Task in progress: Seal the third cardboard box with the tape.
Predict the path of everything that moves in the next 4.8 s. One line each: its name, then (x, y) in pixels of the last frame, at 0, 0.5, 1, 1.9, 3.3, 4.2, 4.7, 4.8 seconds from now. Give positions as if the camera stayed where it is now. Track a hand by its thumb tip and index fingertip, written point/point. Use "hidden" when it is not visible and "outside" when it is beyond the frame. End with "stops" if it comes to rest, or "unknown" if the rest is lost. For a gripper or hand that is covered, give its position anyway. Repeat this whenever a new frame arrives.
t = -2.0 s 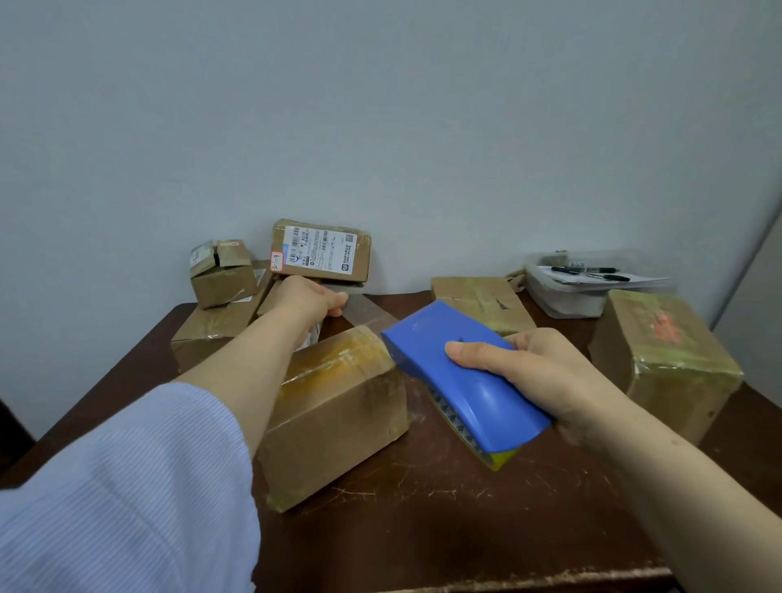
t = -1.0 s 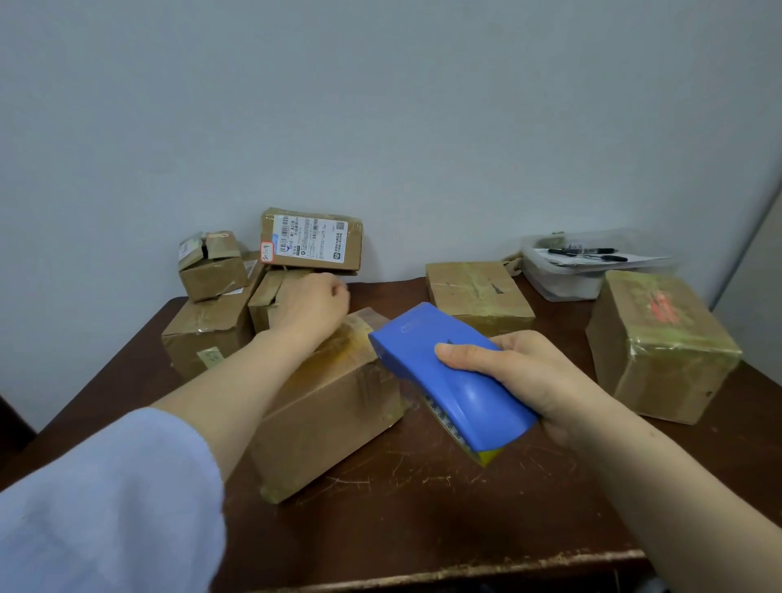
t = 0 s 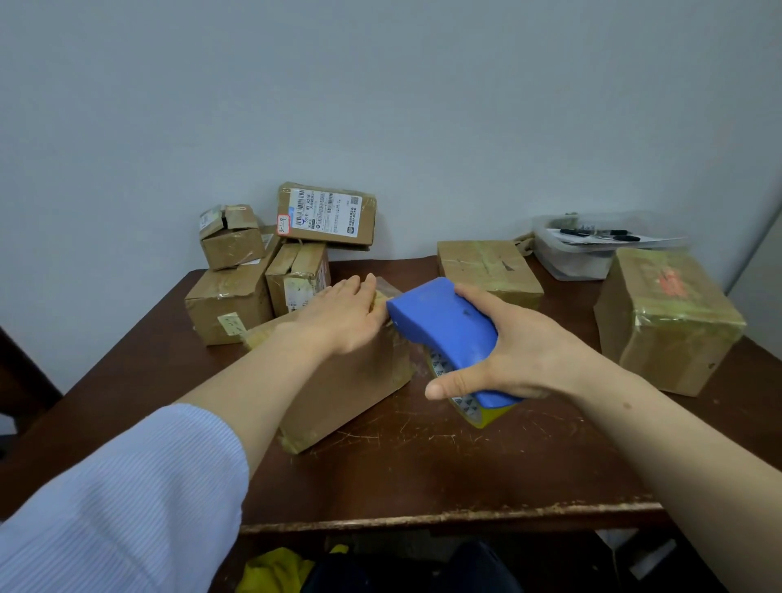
blue tape dispenser: (455, 346) (494, 375) (480, 383) (513, 338) stops
long cardboard box with yellowish tape: (336, 372) (337, 374) (333, 371) (335, 399) (351, 392) (358, 392) stops
left hand: (384, 297)/(372, 270) (401, 304)/(376, 271) (404, 303)/(374, 269) (340, 299)/(314, 289) (333, 308)/(337, 304) (328, 301)/(340, 292) (323, 306)/(346, 308) (317, 294)/(335, 293)
right hand: (424, 391)/(452, 279) (481, 404)/(470, 306) (439, 399)/(447, 365) (413, 300)/(416, 318) (346, 300)/(342, 299) (360, 298)/(348, 305) (368, 291)/(351, 314) (367, 280)/(351, 307)

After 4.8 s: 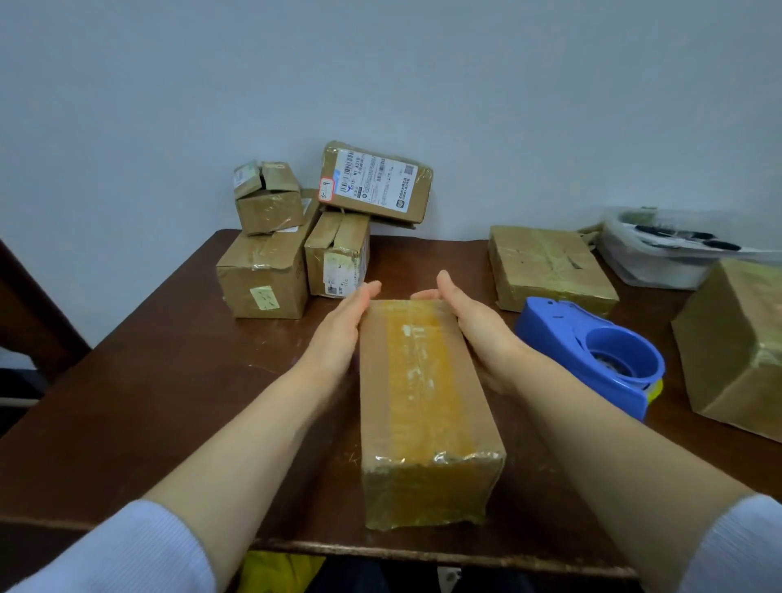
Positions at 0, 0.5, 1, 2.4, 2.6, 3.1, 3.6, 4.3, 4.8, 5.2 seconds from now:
blue tape dispenser: (591, 356) (591, 356) (591, 356) (591, 356) (591, 356) (591, 356) (585, 353) (597, 317) (600, 321) (617, 335)
long cardboard box with yellowish tape: (426, 411) (425, 413) (431, 420) (408, 364) (404, 365) (406, 355) (401, 360) (411, 361) stops
left hand: (372, 279)/(388, 279) (384, 290)/(394, 279) (383, 290)/(395, 286) (335, 274)/(316, 245) (393, 304)/(389, 283) (436, 330)/(396, 255) (496, 332)/(456, 266) (557, 228)/(569, 245) (569, 226)/(565, 259) (518, 239)/(523, 240)
right hand: (433, 270)/(406, 297) (409, 291)/(411, 312) (425, 283)/(411, 304) (402, 364)/(384, 285) (388, 389)/(384, 292) (488, 299)/(522, 259) (559, 366)/(603, 368) (588, 381)/(608, 340) (608, 396)/(596, 326) (609, 386)/(596, 339)

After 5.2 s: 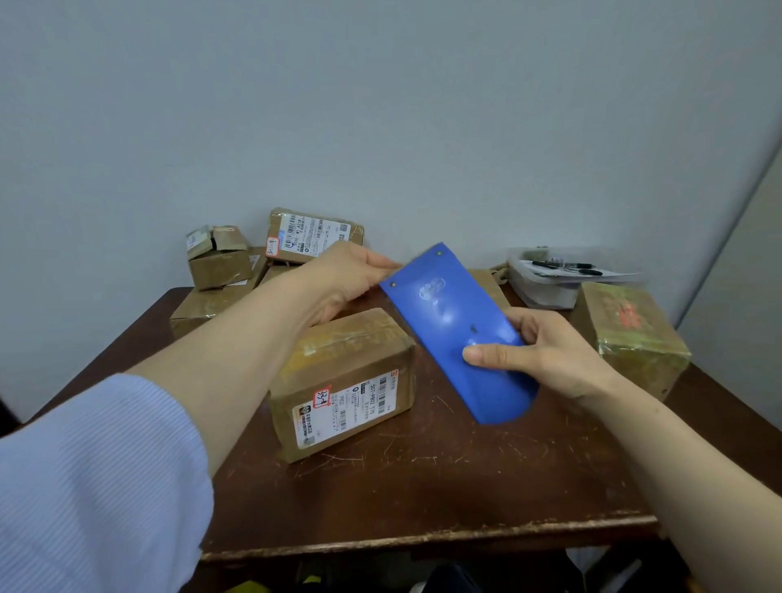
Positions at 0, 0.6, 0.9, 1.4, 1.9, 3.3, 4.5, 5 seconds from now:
blue tape dispenser: (462, 335) (477, 362) (481, 364) (470, 367) (459, 378) (461, 412) (487, 359) (489, 362)
left hand: (408, 278)/(410, 278) (394, 283)/(383, 280) (391, 285)/(380, 285) (382, 291)/(371, 292) (379, 299)/(368, 303) (382, 311)/(364, 303) (383, 314)/(359, 291) (362, 300)/(351, 284)
right hand: (459, 369)/(461, 342) (476, 339)/(473, 365) (478, 340)/(478, 368) (460, 343)/(468, 371) (452, 355)/(456, 383) (458, 381)/(459, 343) (463, 380)/(457, 332) (407, 319)/(401, 295)

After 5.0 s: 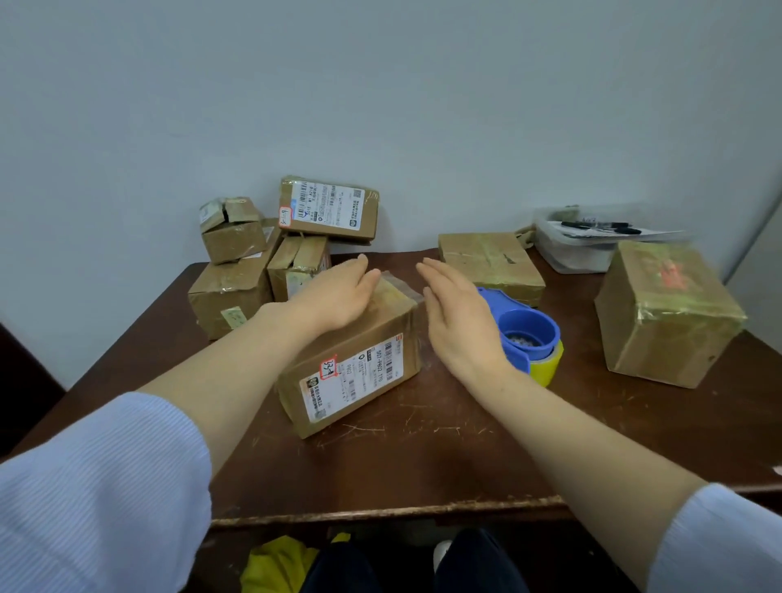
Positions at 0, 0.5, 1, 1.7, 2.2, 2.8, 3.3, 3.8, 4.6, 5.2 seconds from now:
long cardboard box with yellowish tape: (349, 355) (362, 368) (366, 370) (363, 369) (369, 370) (376, 374) (377, 376) (377, 376) (369, 382) (360, 389)
left hand: (378, 267)/(366, 252) (340, 288)/(328, 310) (362, 308)/(361, 280) (337, 280)/(339, 298) (358, 305)/(359, 276) (355, 281)/(357, 276) (338, 283)/(348, 285) (331, 287)/(344, 291) (331, 286)/(349, 294) (313, 279)/(327, 298)
right hand: (426, 286)/(419, 260) (391, 295)/(379, 282) (372, 295)/(373, 279) (396, 279)/(404, 308) (368, 298)/(367, 275) (369, 280)/(365, 287) (376, 275)/(370, 283) (377, 280)/(370, 290) (371, 283)/(359, 296) (372, 270)/(382, 283)

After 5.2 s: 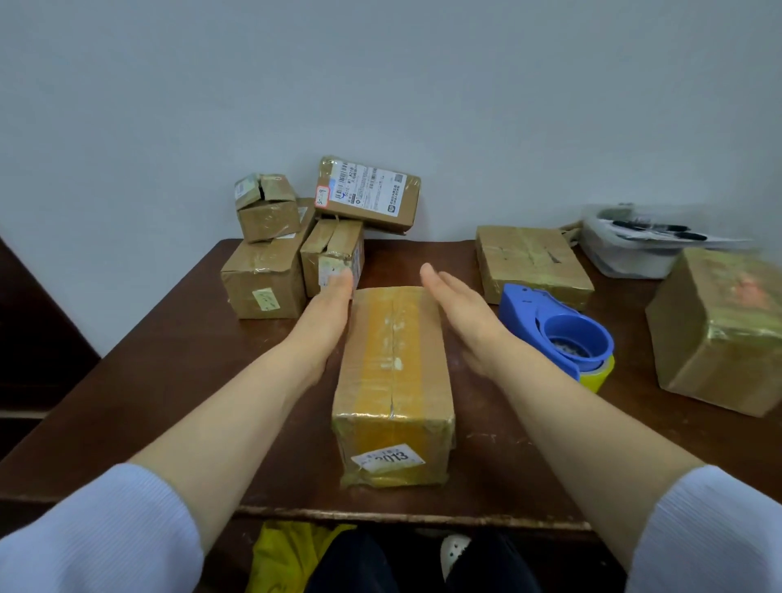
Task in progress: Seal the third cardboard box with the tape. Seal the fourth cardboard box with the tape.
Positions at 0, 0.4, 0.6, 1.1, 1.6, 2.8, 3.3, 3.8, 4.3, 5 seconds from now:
long cardboard box with yellowish tape: (393, 385) (398, 386) (396, 387) (391, 385) (392, 353) (549, 203) (550, 212) (546, 201) stops
cardboard box with white label and blue lettering: (368, 193) (368, 193) (368, 193) (368, 193) (368, 193) (368, 193) (368, 193) (372, 192) (366, 192) (388, 205)
left hand: (353, 267)/(364, 286) (366, 285)/(364, 282) (367, 287)/(361, 274) (366, 270)/(374, 274) (393, 293)/(391, 316) (541, 188)/(533, 192) (514, 185)/(497, 193) (351, 182)/(347, 171) (326, 156)/(307, 155) (318, 175)/(307, 195)
right hand: (417, 262)/(422, 275) (416, 283)/(409, 292) (412, 277)/(412, 283) (413, 275)/(398, 278) (401, 321)/(408, 325) (583, 176)/(567, 205) (572, 178)/(598, 181) (422, 171)/(424, 168) (419, 174)/(415, 185) (468, 199)/(474, 191)

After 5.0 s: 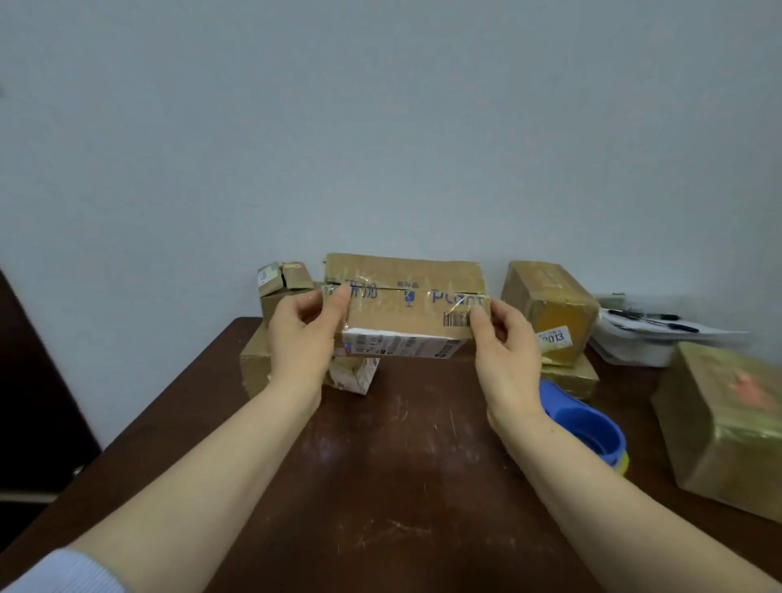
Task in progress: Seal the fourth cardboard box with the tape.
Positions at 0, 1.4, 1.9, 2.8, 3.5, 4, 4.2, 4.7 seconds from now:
blue tape dispenser: (584, 428) (568, 428) (567, 387) (503, 383) (501, 406) (488, 414) (482, 413) (481, 413)
cardboard box with white label and blue lettering: (406, 306) (420, 452) stops
left hand: (348, 283)/(333, 295) (419, 425)/(410, 399) (446, 313)/(470, 360) (372, 344)/(373, 353) (314, 392)/(315, 421) (317, 406)/(318, 431) (331, 414)/(331, 434) (338, 419)/(331, 440)
right hand: (479, 304)/(483, 294) (559, 419)/(602, 437) (570, 315)/(587, 359) (489, 396)/(499, 368) (453, 352)/(499, 369) (436, 365)/(496, 367) (430, 367)/(490, 366) (427, 370)/(484, 367)

